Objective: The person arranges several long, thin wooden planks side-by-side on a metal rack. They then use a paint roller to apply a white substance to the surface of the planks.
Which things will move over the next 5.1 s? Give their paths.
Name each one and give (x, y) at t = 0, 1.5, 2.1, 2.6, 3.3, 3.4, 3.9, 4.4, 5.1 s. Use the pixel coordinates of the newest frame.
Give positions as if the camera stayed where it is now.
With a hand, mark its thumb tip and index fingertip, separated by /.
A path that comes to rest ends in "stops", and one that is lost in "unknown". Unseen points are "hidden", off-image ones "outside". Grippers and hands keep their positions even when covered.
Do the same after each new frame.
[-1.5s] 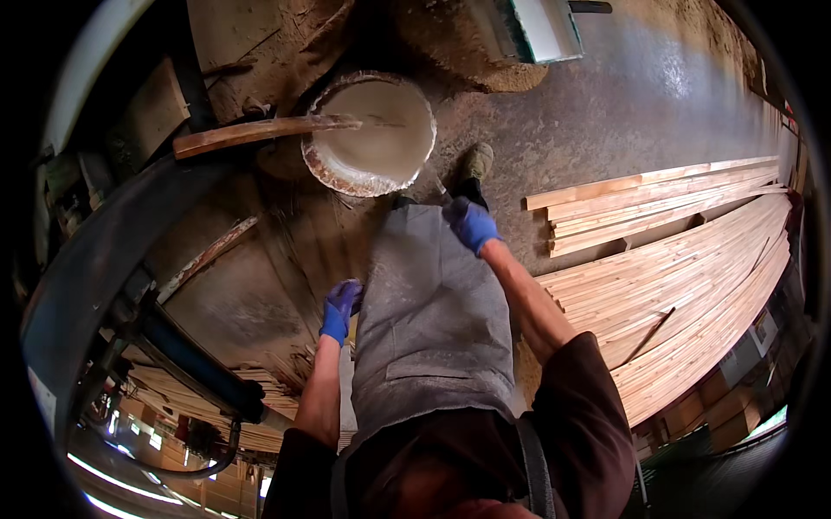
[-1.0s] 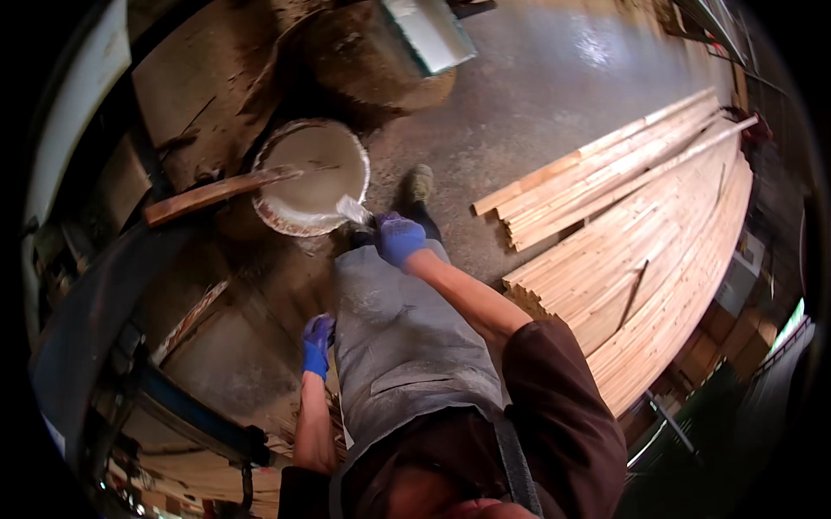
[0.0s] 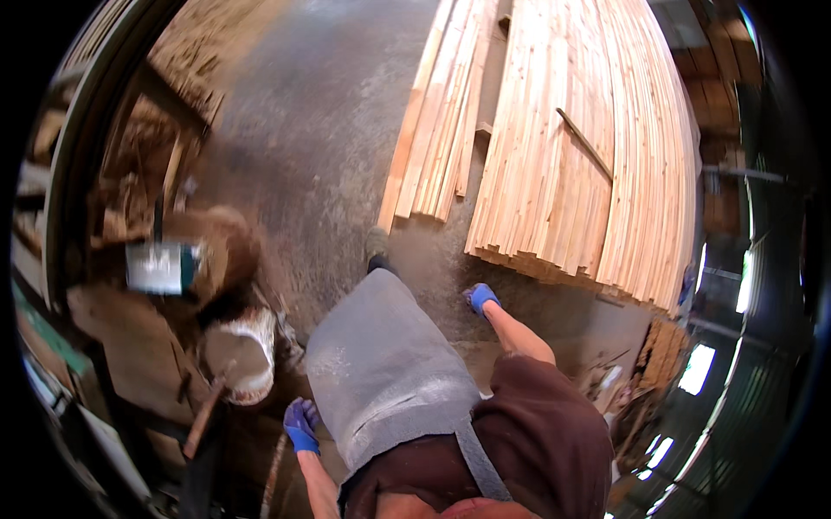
long thin wooden plank: (478, 75) (467, 111) (533, 19) outside hidden hidden hidden hidden hidden
left hand: (297, 402)/(299, 399) (382, 174)/(381, 163) (479, 182)/(468, 178) (286, 203)/(281, 208) (59, 295)/(30, 285) unknown
right hand: (464, 296)/(462, 299) (452, 212)/(466, 215) (461, 276)/(459, 273) (347, 143)/(338, 150) unknown

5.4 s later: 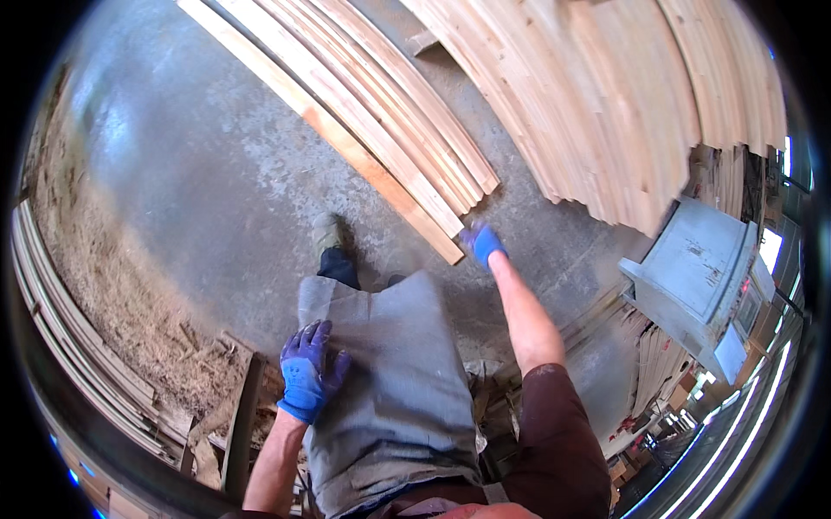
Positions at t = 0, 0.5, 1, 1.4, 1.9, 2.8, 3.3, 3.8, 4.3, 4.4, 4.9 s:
long thin wooden plank: (409, 86) (370, 35) hidden hidden hidden hidden hidden hidden hidden hidden hidden
left hand: (343, 355)/(328, 327) (360, 271)/(353, 252) (299, 241)/(346, 221) (177, 480)/(188, 455) outside (134, 486)/(126, 473) (174, 503)/(175, 501) (188, 485)/(195, 483) (192, 501)/(199, 503) (126, 493)/(124, 486) (77, 404)/(75, 415)
right hand: (460, 233)/(468, 230) (469, 162)/(483, 147) (452, 347)/(432, 295) (253, 483)/(264, 466) (76, 302)/(99, 298) unknown

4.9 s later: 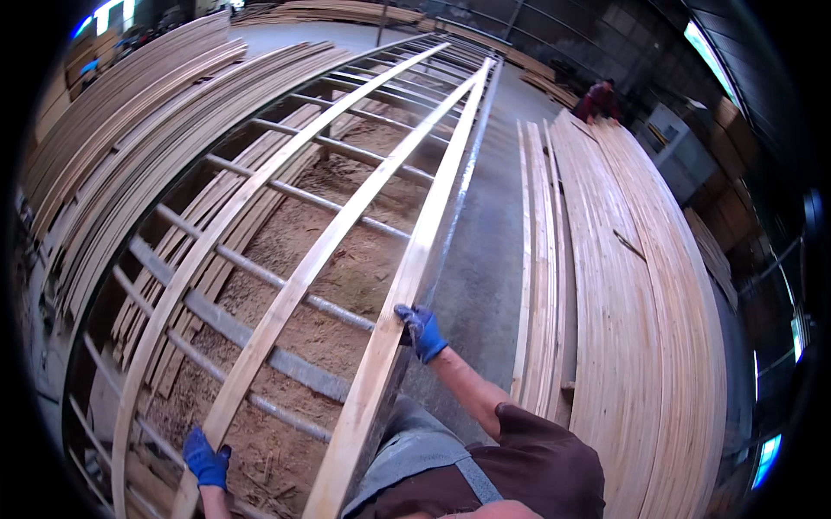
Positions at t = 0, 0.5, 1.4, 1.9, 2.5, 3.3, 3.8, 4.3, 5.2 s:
long thin wooden plank: (344, 221) (385, 240) (363, 247) (369, 255) (270, 420) (275, 421) (275, 414) (279, 419) (338, 275)
long thin wooden plank: (421, 249) (422, 260) (434, 254) (434, 258) (368, 391) (352, 396) (341, 404) (341, 408) (403, 287)
left hand: (226, 452)/(196, 429) (288, 502)/(303, 509) (267, 482)/(273, 481) (270, 474)/(275, 472) (267, 467)/(254, 458) (266, 465)/(256, 458) (259, 458)/(247, 450) (268, 465)/(242, 451) outside
right hand: (399, 304)/(396, 312) (398, 302)/(400, 312) (392, 323)/(396, 338) (407, 313)/(407, 330) (394, 308)/(398, 323) (392, 276)/(392, 287) (382, 279)/(396, 288) (395, 288)/(397, 288) (418, 270)/(412, 273)

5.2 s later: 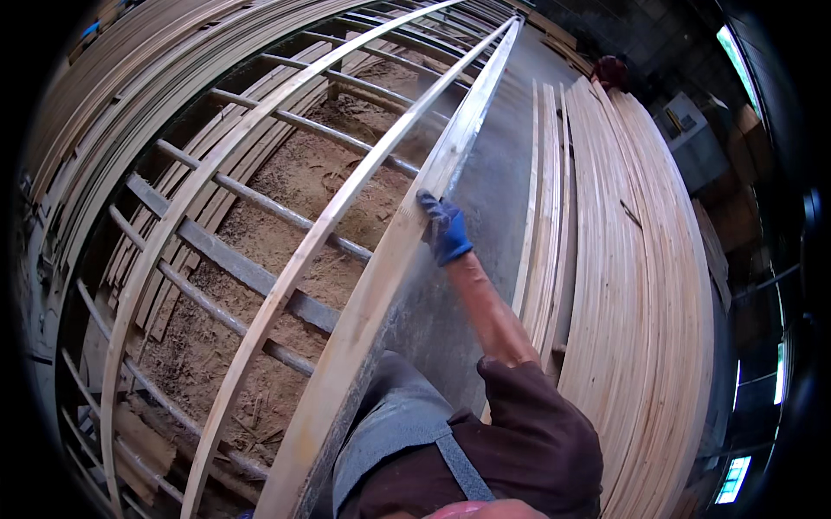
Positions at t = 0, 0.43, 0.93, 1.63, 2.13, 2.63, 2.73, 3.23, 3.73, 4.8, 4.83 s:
long thin wooden plank: (331, 215) (331, 215) (331, 215) (331, 215) (331, 215) (274, 309) (289, 324) (313, 426) outside hidden hidden
long thin wooden plank: (410, 223) (459, 232) (491, 255) (492, 345) (512, 367) stops
left hand: outside/(245, 508) outside (437, 514)/outside (519, 375)/(502, 383) (501, 406)/(489, 412) (464, 425)/(459, 429) (443, 433)/(434, 441) (328, 433)/(288, 437) outside outside outside
right hand: (430, 196)/(423, 199) (507, 218)/(496, 221) (521, 252)/(516, 256) (553, 254)/(550, 258) (487, 301)/(482, 298) (299, 296)/(284, 270) (321, 306)/(310, 282) (374, 325)/(370, 305) outside outside outside

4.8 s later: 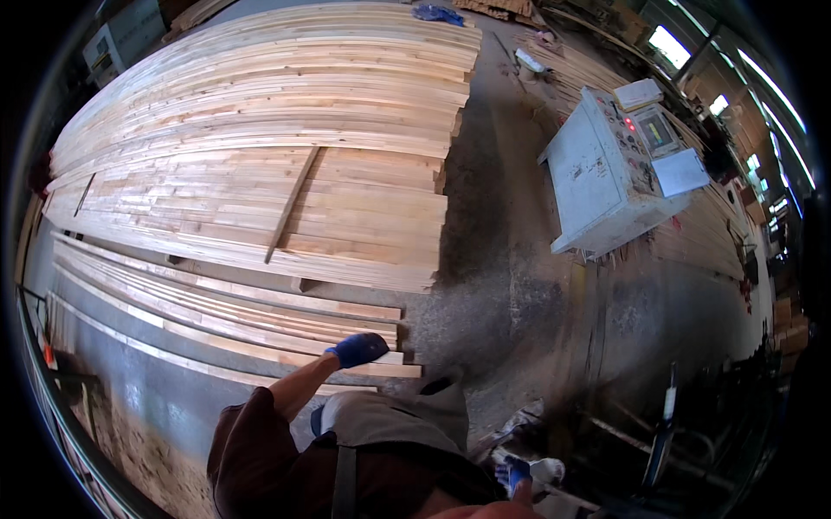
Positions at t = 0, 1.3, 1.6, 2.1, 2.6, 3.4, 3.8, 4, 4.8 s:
bundle of long wooden planks: hidden (338, 81) (338, 81) (327, 81) (331, 83) (352, 86) (365, 88) (359, 86) (312, 92)
left hand: (382, 352)/(383, 352) (421, 124)/(406, 137) (424, 109)/(407, 122) (434, 92)/(425, 115) (438, 89)/(434, 110) (439, 91)/(433, 112) (435, 88)/(437, 107) (431, 84)/(434, 104) (381, 87)/(389, 106)
right hand: (507, 454)/(503, 457) (465, 104)/(460, 117) (467, 98)/(463, 109) (469, 96)/(461, 107) (471, 97)/(466, 108) (474, 101)/(471, 110) (466, 101)/(468, 109) (465, 101)/(463, 115) (420, 100)/(419, 115)

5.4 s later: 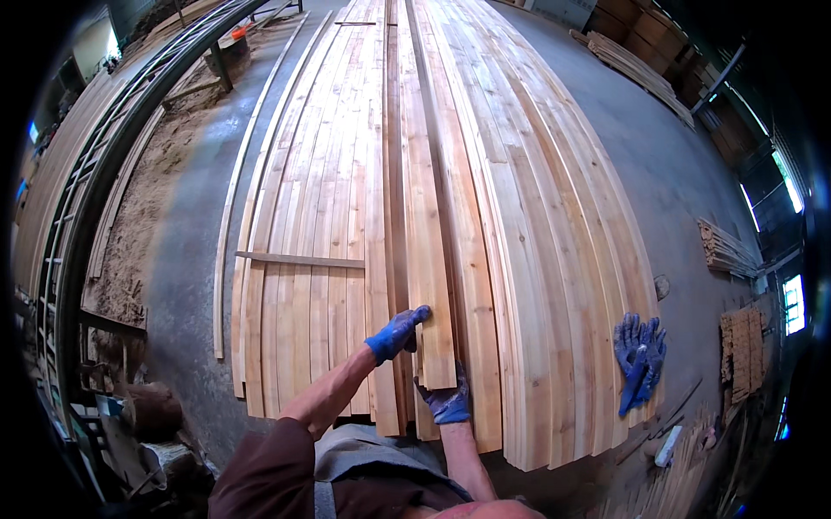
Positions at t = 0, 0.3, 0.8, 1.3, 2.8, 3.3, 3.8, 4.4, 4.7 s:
bundle of long wooden planks: (422, 195) (421, 203) (375, 254) (379, 261) (340, 236) (360, 237) (330, 223) (216, 264) (193, 274)
left hand: (427, 307)/(430, 323) (429, 324)/(437, 328) (393, 392)/(386, 375) (384, 397)/(386, 387) (341, 387)/(362, 391) (357, 393)/(365, 388) (333, 405)/(340, 391) (204, 439)/(220, 423) (196, 366)/(207, 371)
right hand: (462, 364)/(442, 356) (468, 387)/(446, 374) (427, 436)/(430, 424) (413, 378)/(414, 368) (399, 371)/(402, 375) (410, 369)/(397, 371) (385, 373)/(372, 373) (284, 412)/(282, 412) (224, 409)/(224, 408)

